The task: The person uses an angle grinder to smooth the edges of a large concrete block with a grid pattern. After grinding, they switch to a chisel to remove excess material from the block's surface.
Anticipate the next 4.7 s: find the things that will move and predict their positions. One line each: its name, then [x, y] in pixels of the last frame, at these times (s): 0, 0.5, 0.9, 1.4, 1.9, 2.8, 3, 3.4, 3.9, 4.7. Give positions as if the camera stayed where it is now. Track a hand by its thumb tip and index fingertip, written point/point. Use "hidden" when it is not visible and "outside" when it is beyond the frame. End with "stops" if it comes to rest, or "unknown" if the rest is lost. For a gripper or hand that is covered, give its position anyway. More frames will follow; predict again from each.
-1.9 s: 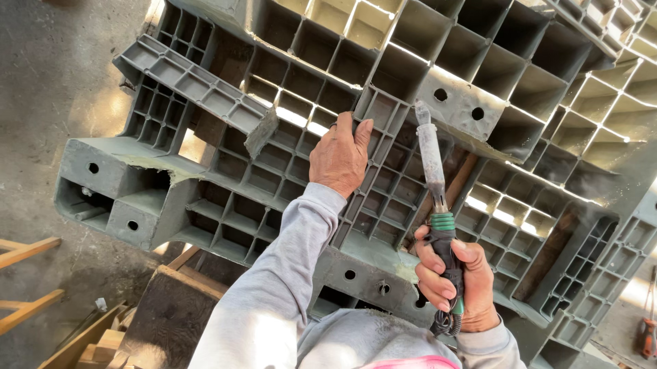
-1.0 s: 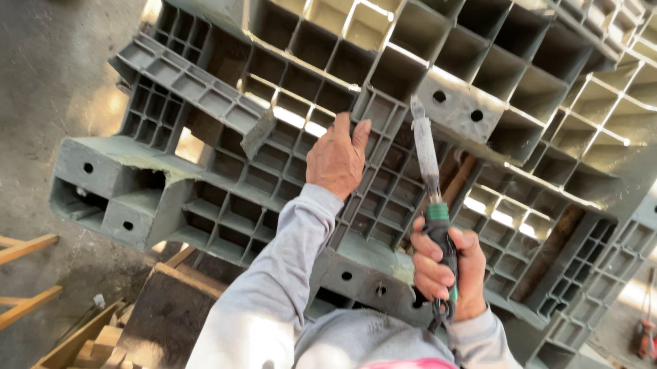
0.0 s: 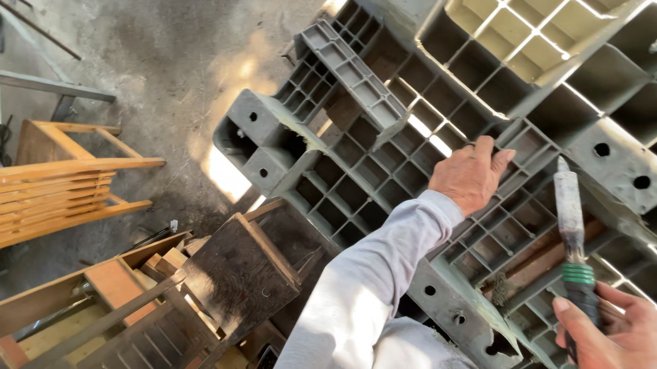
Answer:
soldering iron with green and black handle: [574, 251] [607, 274] [550, 268] [561, 272] [576, 277] outside outside outside outside outside
grey ribbed plastic piece with end flaps: outside outside outside hidden hidden outside outside [393, 317] [311, 293] [310, 265]
left hand: [511, 152]/[488, 153] [510, 154]/[488, 153] [512, 162]/[486, 161] [500, 159]/[489, 164] [439, 207]/[423, 187] outside outside [443, 296]/[411, 285] [357, 297]/[344, 281] [301, 240]/[323, 219]
right hand: [561, 300]/[603, 290] [574, 321]/[586, 299] [554, 307]/[531, 285] [565, 311]/[540, 286] [574, 332]/[555, 308] outside outside outside outside outside

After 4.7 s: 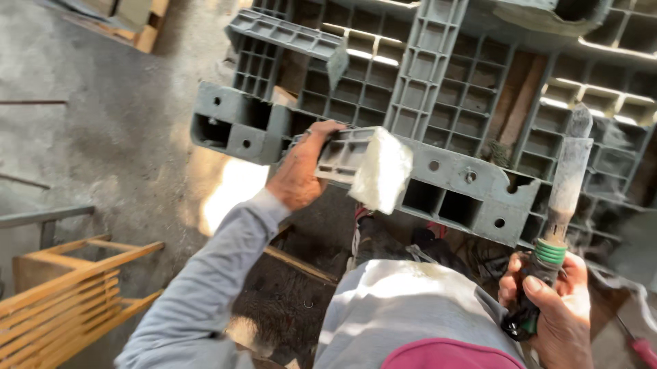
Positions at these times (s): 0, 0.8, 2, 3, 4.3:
soldering iron with green and black handle: [556, 225] [579, 221] [511, 212] [496, 225] [479, 256]
grey ribbed plastic piece with end flaps: [354, 159] [417, 239] [421, 173] [422, 187] [425, 196]
left hand: [335, 163]/[342, 126] [425, 253]/[382, 222] [414, 182]/[393, 172] [415, 198]/[404, 181] [414, 208]/[398, 197]
right hand: [530, 281]/[545, 256] [571, 279]/[578, 243] [553, 245]/[543, 210] [539, 263]/[528, 227] [499, 293]/[505, 266]

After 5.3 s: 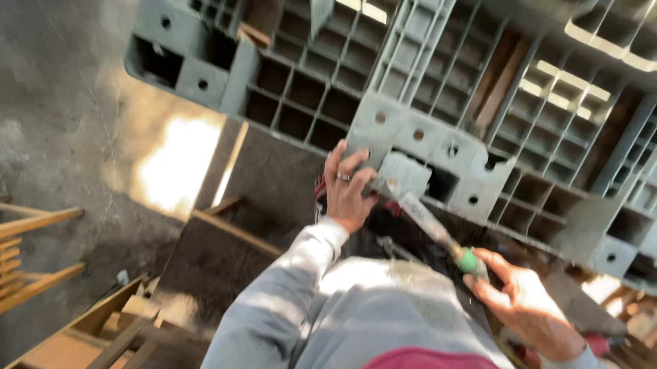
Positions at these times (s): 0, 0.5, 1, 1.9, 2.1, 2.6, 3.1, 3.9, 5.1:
soldering iron with green and black handle: [452, 246] [460, 229] [453, 227] [547, 211] [476, 241] [456, 239] [453, 239] [453, 242] [413, 272]
grey ribbed plastic piece with end flaps: [401, 175] [406, 167] [401, 165] [399, 168] [401, 171] [400, 167] [402, 170] [400, 172] [381, 178]
left hand: [380, 182]/[376, 167] [383, 179]/[376, 164] [381, 177]/[373, 163] [379, 180]/[372, 164] [380, 181]/[372, 164] [381, 180]/[372, 164] [386, 181]/[374, 166] [384, 183]/[372, 168] [371, 194]/[381, 148]
right hand: [466, 274]/[472, 248] [477, 264]/[482, 236] [469, 263]/[478, 237] [553, 247]/[514, 245] [486, 276]/[483, 262] [469, 277]/[478, 255] [472, 281]/[469, 264] [463, 275]/[477, 251] [411, 302]/[426, 285]

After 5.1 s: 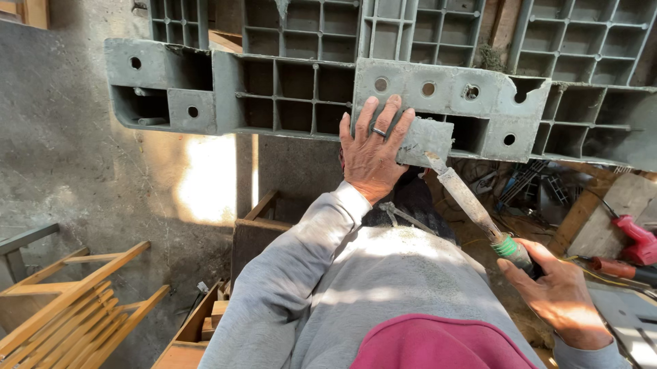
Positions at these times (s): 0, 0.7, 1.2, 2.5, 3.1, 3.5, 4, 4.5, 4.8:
soldering iron with green and black handle: [490, 228] [486, 212] [519, 181] [529, 193] [545, 175] [560, 150] [570, 130] [571, 131] [560, 142]
grey ribbed plastic piece with end flaps: [422, 142] [421, 140] [428, 138] [438, 133] [442, 131] [445, 128] stops
left hand: [416, 163]/[412, 112] [418, 157]/[410, 112] [427, 153]/[417, 110] [440, 151]/[426, 104] [442, 143]/[429, 103] [449, 140]/[431, 100] stops
right hand: [499, 260]/[509, 237] [504, 247]/[513, 221] [553, 211]/[553, 183] [552, 225]/[554, 201] [576, 205]/[578, 180] [604, 175]/[603, 139] [618, 147]/[618, 112] [620, 151]/[618, 117] [608, 165]/[605, 131]

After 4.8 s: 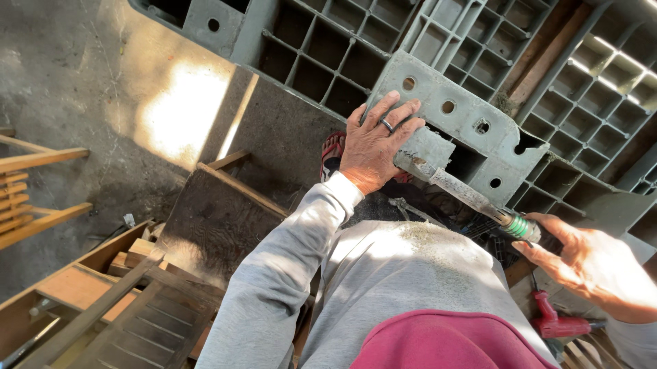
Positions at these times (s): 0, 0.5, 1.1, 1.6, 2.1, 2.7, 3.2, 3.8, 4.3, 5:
soldering iron with green and black handle: [498, 214] [486, 236] [484, 236] [493, 230] [494, 227] [492, 228] [481, 246] [460, 255] [427, 267] [422, 256]
grey ribbed plastic piece with end flaps: [423, 155] [423, 155] [424, 154] [423, 155] [423, 155] [423, 156] [417, 156] [416, 163] [431, 170] [423, 158]
left hand: [414, 165]/[422, 124] [418, 171]/[423, 124] [412, 165]/[424, 123] [420, 165]/[422, 124] [414, 165]/[424, 125] [412, 167]/[423, 124] [412, 172]/[418, 124] [408, 172]/[417, 132] [410, 178]/[434, 136] [398, 175]/[431, 127]
right hand: [522, 248]/[533, 221] [497, 270]/[506, 250] [496, 271]/[505, 252] [509, 265]/[522, 245] [516, 262]/[527, 239] [510, 262]/[523, 237] [490, 280]/[500, 260] [461, 287]/[478, 264] [421, 293]/[442, 279] [422, 289]/[434, 269]

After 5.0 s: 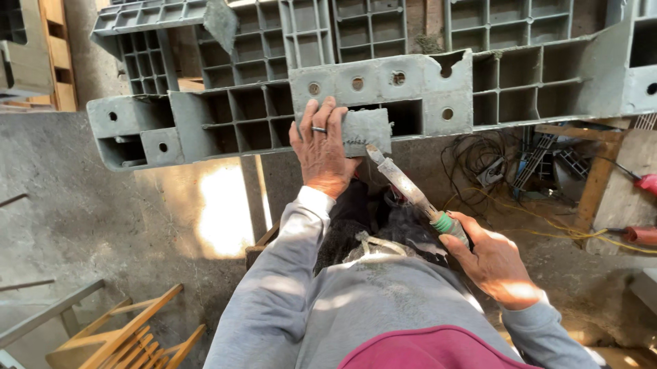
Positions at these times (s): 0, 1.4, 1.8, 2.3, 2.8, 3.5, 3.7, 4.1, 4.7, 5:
soldering iron with green and black handle: [428, 208] [428, 219] [428, 218] [436, 205] [446, 199] [433, 198] [430, 199] [425, 197] [418, 210] [441, 213]
grey ribbed plastic piece with end flaps: [364, 133] [376, 125] [378, 124] [374, 123] [372, 124] [368, 120] [366, 122] [365, 118] [370, 121] [388, 107]
left hand: [363, 159]/[343, 111] [375, 152]/[352, 104] [376, 150]/[351, 105] [376, 144]/[351, 100] [369, 150]/[350, 99] [366, 147]/[345, 100] [367, 146]/[343, 100] [366, 143]/[344, 98] [369, 145]/[348, 95] [383, 134]/[362, 85]
right hand: [445, 236]/[451, 212] [434, 255]/[442, 242] [433, 251]/[443, 234] [449, 243]/[452, 221] [459, 232]/[467, 211] [448, 236]/[448, 215] [442, 235]/[446, 212] [436, 238]/[436, 216] [427, 242]/[438, 228] [441, 248]/[448, 234]

